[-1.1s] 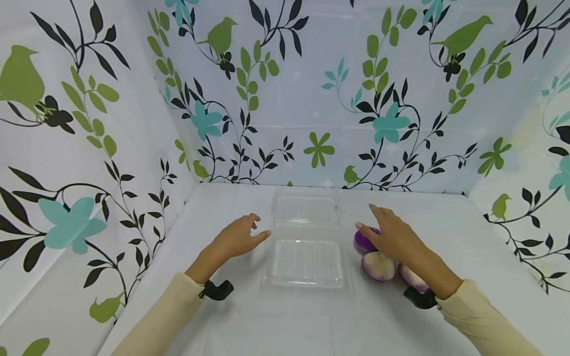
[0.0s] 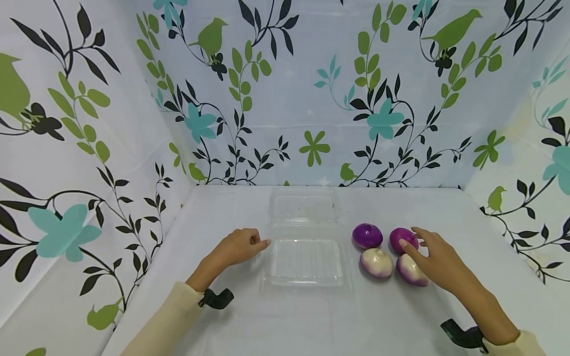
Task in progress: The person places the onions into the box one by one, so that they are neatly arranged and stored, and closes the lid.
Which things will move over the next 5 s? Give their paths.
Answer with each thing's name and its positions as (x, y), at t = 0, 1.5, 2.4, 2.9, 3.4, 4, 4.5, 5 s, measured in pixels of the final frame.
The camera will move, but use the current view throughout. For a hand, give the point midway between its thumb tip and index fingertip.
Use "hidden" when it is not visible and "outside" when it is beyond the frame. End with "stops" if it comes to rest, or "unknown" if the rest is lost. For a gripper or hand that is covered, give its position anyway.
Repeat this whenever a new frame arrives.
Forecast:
white and purple onion: (412, 270) (414, 270) (414, 270) (413, 270) (414, 265) (403, 249) (374, 238) (349, 233)
right hand: (401, 236) (416, 270) (415, 269) (415, 270) (415, 266) (405, 251) (375, 238) (349, 233)

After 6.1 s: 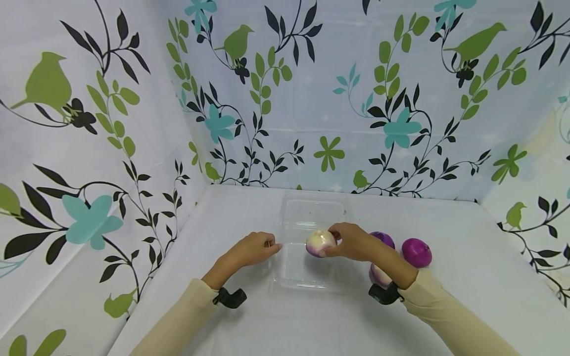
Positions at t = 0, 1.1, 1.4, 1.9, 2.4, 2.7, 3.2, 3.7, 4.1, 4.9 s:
white and purple onion: (322, 243) (298, 250) stops
right hand: (319, 245) (298, 253) (296, 253) (296, 252) (295, 252) (298, 248) (330, 226) (380, 231) (397, 255) (391, 273)

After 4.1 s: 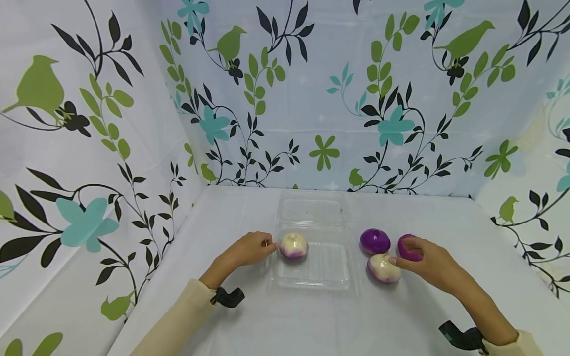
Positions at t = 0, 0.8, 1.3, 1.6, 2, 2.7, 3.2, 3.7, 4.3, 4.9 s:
white and purple onion: (384, 269) (384, 268) (384, 268) (383, 268) (383, 268) (384, 269) (383, 270) (381, 269) (382, 264) (370, 246)
right hand: (392, 251) (387, 269) (384, 270) (385, 271) (384, 270) (387, 271) (384, 272) (383, 272) (383, 266) (370, 249)

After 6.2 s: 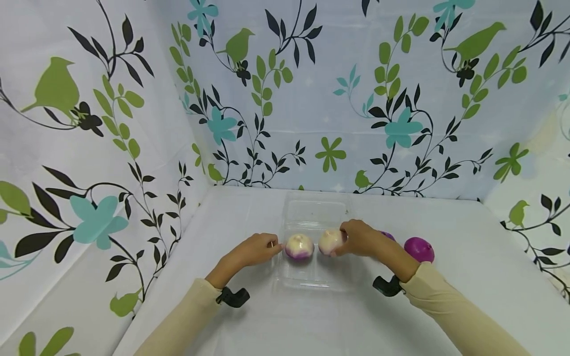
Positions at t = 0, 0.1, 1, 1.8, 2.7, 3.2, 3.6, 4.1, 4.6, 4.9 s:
right hand: (330, 245) (330, 247) (326, 255) (326, 249) (395, 220) (417, 235) (420, 250) stops

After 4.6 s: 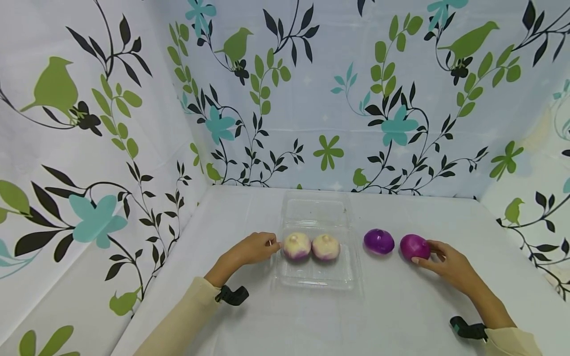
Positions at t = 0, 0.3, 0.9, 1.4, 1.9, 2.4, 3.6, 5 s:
magenta onion: (415, 248) (415, 248) (417, 244) (409, 234) (387, 234) (358, 241) (311, 259) (293, 260)
right hand: (414, 251) (414, 250) (416, 245) (409, 236) (387, 235) (356, 241) (308, 259) (289, 259)

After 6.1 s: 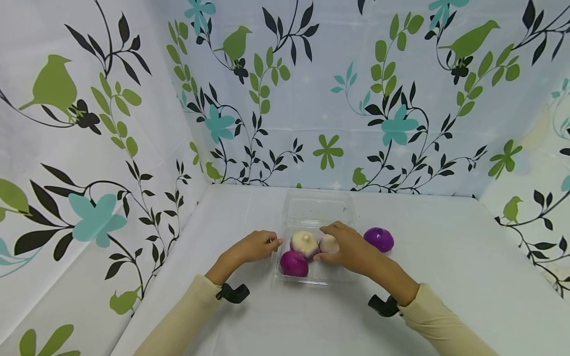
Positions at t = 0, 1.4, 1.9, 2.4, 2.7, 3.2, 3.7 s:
right hand: (313, 244) (376, 234) (377, 239) (377, 240) (376, 239) (375, 235) (372, 234)

